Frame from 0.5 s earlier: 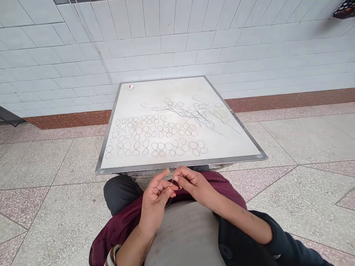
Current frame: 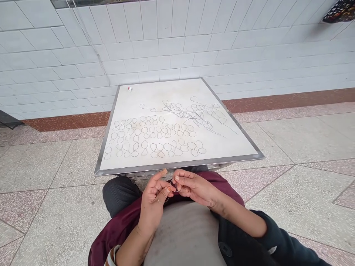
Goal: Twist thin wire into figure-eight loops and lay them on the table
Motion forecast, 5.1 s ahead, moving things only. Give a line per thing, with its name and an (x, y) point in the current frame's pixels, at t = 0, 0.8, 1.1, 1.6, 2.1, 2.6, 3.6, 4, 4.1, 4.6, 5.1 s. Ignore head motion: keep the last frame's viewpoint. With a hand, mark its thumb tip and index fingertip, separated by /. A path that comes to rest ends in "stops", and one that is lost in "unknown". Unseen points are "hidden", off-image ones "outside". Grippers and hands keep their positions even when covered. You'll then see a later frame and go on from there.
thin wire figure-eight loop: (171, 188) (169, 190) (168, 190) (168, 189) (167, 182) stops
left hand: (170, 187)/(166, 172) (171, 187)/(166, 169) (172, 188)/(168, 171) (169, 188)/(167, 174) (162, 180)/(163, 172) (162, 184)/(160, 179) (165, 177)/(163, 172) (166, 177)/(164, 170) (165, 177)/(163, 170) (165, 177)/(161, 167) (166, 180)/(164, 167)
right hand: (176, 177)/(177, 182) (170, 186)/(166, 186) (167, 186)/(168, 188) (168, 185)/(170, 189) (168, 177)/(170, 182) stops

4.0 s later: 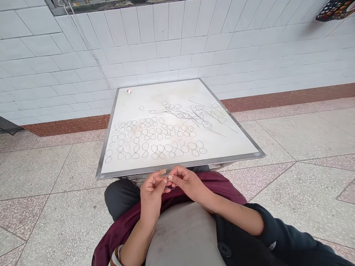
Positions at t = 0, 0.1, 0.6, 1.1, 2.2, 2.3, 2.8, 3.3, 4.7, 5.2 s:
thin wire figure-eight loop: (168, 180) (168, 180) (167, 181) (167, 181) (171, 196) (173, 196) (174, 197) (172, 200) (164, 183) (165, 183)
left hand: (167, 178)/(165, 172) (167, 178)/(164, 171) (166, 179)/(163, 169) (167, 181)/(165, 169) (171, 195)/(166, 173) (173, 195)/(168, 174) (174, 197)/(166, 174) (174, 198)/(167, 174) (163, 185)/(154, 170) (164, 186)/(155, 171)
right hand: (168, 177)/(172, 180) (168, 177)/(172, 181) (167, 179)/(170, 182) (167, 178)/(170, 181) (171, 180)/(165, 183) (171, 181)/(166, 185) (172, 181)/(166, 185) (173, 200)/(163, 187) (167, 184)/(171, 187) (169, 184)/(170, 187)

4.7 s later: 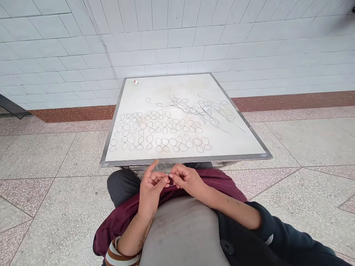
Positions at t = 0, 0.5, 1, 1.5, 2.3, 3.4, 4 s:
thin wire figure-eight loop: (168, 175) (168, 174) (168, 175) (169, 177) (167, 181) (156, 174) (158, 172)
left hand: (167, 177)/(158, 162) (167, 177)/(159, 162) (168, 175)/(161, 164) (169, 177)/(162, 165) (167, 178)/(162, 167) (154, 167)/(148, 163) (155, 167)/(148, 162)
right hand: (170, 175)/(174, 179) (172, 176)/(173, 179) (171, 177)/(173, 180) (170, 173)/(172, 174) (166, 174)/(168, 178) (157, 176)/(155, 173) (160, 172)/(158, 173)

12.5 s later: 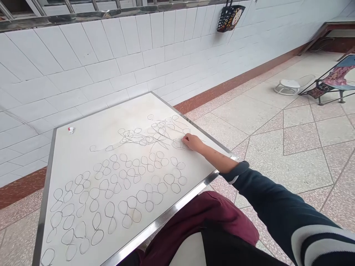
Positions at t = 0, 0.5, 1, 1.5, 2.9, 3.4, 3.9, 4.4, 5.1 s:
thin wire strand: (183, 140) (192, 139) (180, 230) outside outside outside outside outside outside
right hand: (183, 140)/(185, 141) (192, 134)/(194, 137) (184, 221)/(180, 207) outside outside outside outside outside outside

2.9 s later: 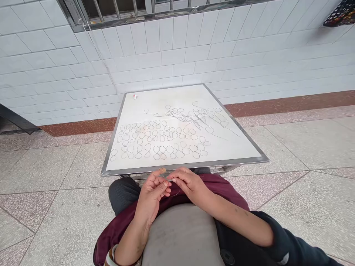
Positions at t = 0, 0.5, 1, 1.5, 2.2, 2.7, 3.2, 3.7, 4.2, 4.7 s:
thin wire strand: (170, 182) (169, 185) (163, 186) (164, 187) (167, 185) (166, 186) (165, 182) (165, 177) stops
left hand: (168, 181)/(165, 171) (173, 182)/(170, 172) (170, 183)/(165, 171) (169, 183)/(163, 172) (167, 180)/(163, 170) (162, 177)/(157, 170) (159, 174)/(150, 165) (162, 177)/(152, 163) (163, 179)/(156, 161) (163, 178)/(158, 160)
right hand: (174, 178)/(168, 180) (171, 182)/(169, 186) (166, 186)/(163, 189) (165, 187)/(162, 190) (170, 182)/(167, 186) (168, 186)/(164, 189) (176, 188)/(171, 192) (173, 177)/(163, 172) (175, 177)/(163, 175) (174, 174)/(168, 175)

